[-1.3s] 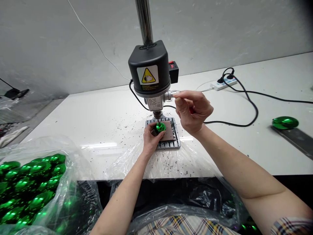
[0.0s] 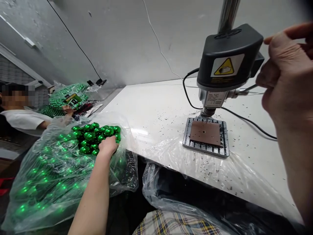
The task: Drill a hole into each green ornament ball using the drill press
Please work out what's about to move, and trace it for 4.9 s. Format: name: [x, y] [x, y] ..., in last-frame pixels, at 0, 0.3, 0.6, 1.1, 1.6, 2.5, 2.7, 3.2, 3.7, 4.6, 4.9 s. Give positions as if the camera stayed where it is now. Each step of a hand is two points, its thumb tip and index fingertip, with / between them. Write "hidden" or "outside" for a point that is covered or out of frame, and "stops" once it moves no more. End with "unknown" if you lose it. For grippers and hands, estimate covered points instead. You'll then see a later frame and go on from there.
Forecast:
drill press feed lever with red knob: [254, 86] [254, 86] [254, 85] [265, 81] [271, 77] [273, 77] [271, 77] [273, 77] [263, 82] stops
shiny green ornament ball: hidden [117, 138] [118, 126] [183, 129] [194, 128] [195, 123] [198, 122] [190, 126] [191, 133] stops
left hand: [117, 142]/[117, 139] [117, 145]/[117, 140] [122, 127]/[117, 124] [180, 124]/[178, 122] [194, 126]/[190, 121] [198, 125]/[192, 118] [201, 126]/[195, 118] [192, 126]/[186, 122] [190, 132]/[187, 128] [196, 137]/[187, 130] [190, 133]/[186, 130]

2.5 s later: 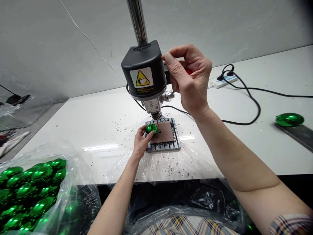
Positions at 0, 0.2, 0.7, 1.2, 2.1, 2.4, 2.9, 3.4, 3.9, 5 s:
drill press feed lever with red knob: [174, 91] [174, 91] [174, 90] [172, 94] [173, 94] [172, 93] [173, 94] [173, 94] [174, 92] [172, 100]
shiny green ornament ball: [151, 129] [153, 128] [147, 134] [147, 143] [148, 144] [148, 141] [146, 140] [146, 134] [156, 128] [159, 130]
left hand: [153, 131]/[148, 125] [156, 131]/[150, 124] [147, 135]/[143, 131] [144, 144]/[143, 139] [151, 146]/[144, 140] [146, 143]/[144, 140] [141, 139]/[146, 138] [145, 133]/[142, 129] [159, 133]/[153, 123] [164, 134]/[157, 125]
right hand: [168, 50]/[166, 62] [162, 51]/[166, 62] [164, 52]/[165, 63] [165, 55]/[165, 64] [165, 55]/[164, 63] [168, 54]/[164, 62] [165, 54]/[164, 62] [168, 53]/[164, 62] [166, 52]/[164, 62] [174, 90]/[174, 107]

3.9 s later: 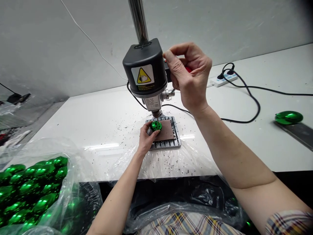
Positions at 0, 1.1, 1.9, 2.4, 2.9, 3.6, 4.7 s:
drill press feed lever with red knob: [174, 89] [173, 96] [174, 104] [171, 90] [170, 92] [170, 90] [174, 87]
shiny green ornament ball: [156, 126] [160, 128] [160, 128] [163, 163] hidden hidden hidden
shiny green ornament ball: hidden hidden hidden hidden hidden [139, 139] [159, 127]
left hand: [160, 131]/[153, 122] [164, 132]/[157, 123] [164, 133]/[157, 124] [170, 171]/[164, 157] [58, 198]/[54, 195] [134, 136]/[136, 134] [166, 132]/[158, 122]
right hand: [167, 49]/[165, 59] [175, 87]/[175, 104] [169, 118]/[170, 124] [163, 29]/[168, 66] [167, 46]/[170, 69] [163, 42]/[168, 69] [165, 38]/[166, 70]

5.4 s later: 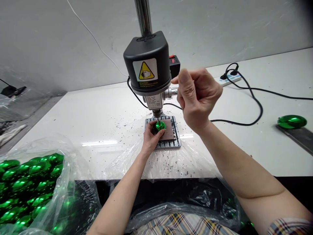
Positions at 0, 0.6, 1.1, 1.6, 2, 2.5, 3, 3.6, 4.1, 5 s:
drill press feed lever with red knob: [178, 93] [179, 99] [179, 91] [177, 88] [175, 89] [176, 89] [176, 87] [177, 86] [178, 87] [180, 85]
shiny green ornament ball: [160, 126] [160, 126] [159, 126] [167, 198] hidden hidden hidden hidden hidden hidden
shiny green ornament ball: hidden hidden hidden hidden hidden hidden [41, 142] [131, 128] [150, 137] [154, 125]
shiny green ornament ball: hidden hidden hidden hidden hidden hidden [68, 153] [132, 149] stops
left hand: [165, 129]/[157, 122] [165, 129]/[157, 122] [165, 128]/[157, 122] [160, 192]/[154, 174] [68, 167]/[53, 164] [61, 157]/[24, 166] [61, 142]/[31, 138] [137, 132]/[130, 123] [152, 139]/[145, 132] [154, 125]/[150, 121]
right hand: [182, 75]/[174, 85] [177, 107]/[175, 103] [182, 68]/[177, 70] [171, 43]/[171, 47] [172, 50]/[172, 47] [173, 46]/[172, 47] [172, 43]/[169, 48] [171, 41]/[169, 47] [171, 36]/[170, 47] [175, 22]/[168, 46]

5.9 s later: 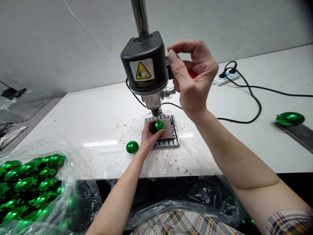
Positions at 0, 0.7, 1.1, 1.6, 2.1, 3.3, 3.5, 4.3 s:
drill press feed lever with red knob: [176, 89] [177, 97] [175, 86] [176, 85] [176, 85] [177, 88] [176, 91] [177, 100]
shiny green ornament ball: [159, 125] [159, 126] [158, 126] [169, 190] hidden hidden hidden hidden
shiny green ornament ball: [132, 148] [132, 148] [132, 148] [132, 147] [143, 136] [160, 125] stops
left hand: [164, 129]/[157, 122] [164, 129]/[157, 122] [162, 128]/[155, 122] [140, 154]/[139, 145] [144, 137]/[140, 131] [165, 129]/[158, 121] stops
right hand: [169, 53]/[170, 56] [174, 107]/[176, 101] [169, 39]/[169, 37] [171, 42]/[169, 36] [169, 46]/[167, 41] [171, 47]/[169, 58] [178, 59]/[171, 68] [174, 109]/[172, 105]

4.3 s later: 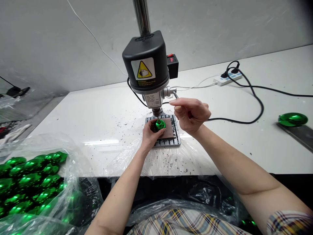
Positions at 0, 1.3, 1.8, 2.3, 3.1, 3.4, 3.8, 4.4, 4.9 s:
drill press feed lever with red knob: [178, 99] hidden hidden [175, 85] stops
shiny green ornament ball: hidden hidden hidden hidden [134, 140] [126, 142] [143, 135] [154, 124] [159, 125]
shiny green ornament ball: hidden hidden hidden hidden [125, 145] [127, 143] [131, 139] stops
left hand: [166, 128]/[158, 121] [67, 187]/[67, 183] [54, 179]/[42, 179] [67, 168]/[57, 169] [138, 141]/[128, 131] [115, 132]/[125, 132] [138, 130]/[141, 131] [156, 126]/[151, 120] [164, 130]/[157, 121]

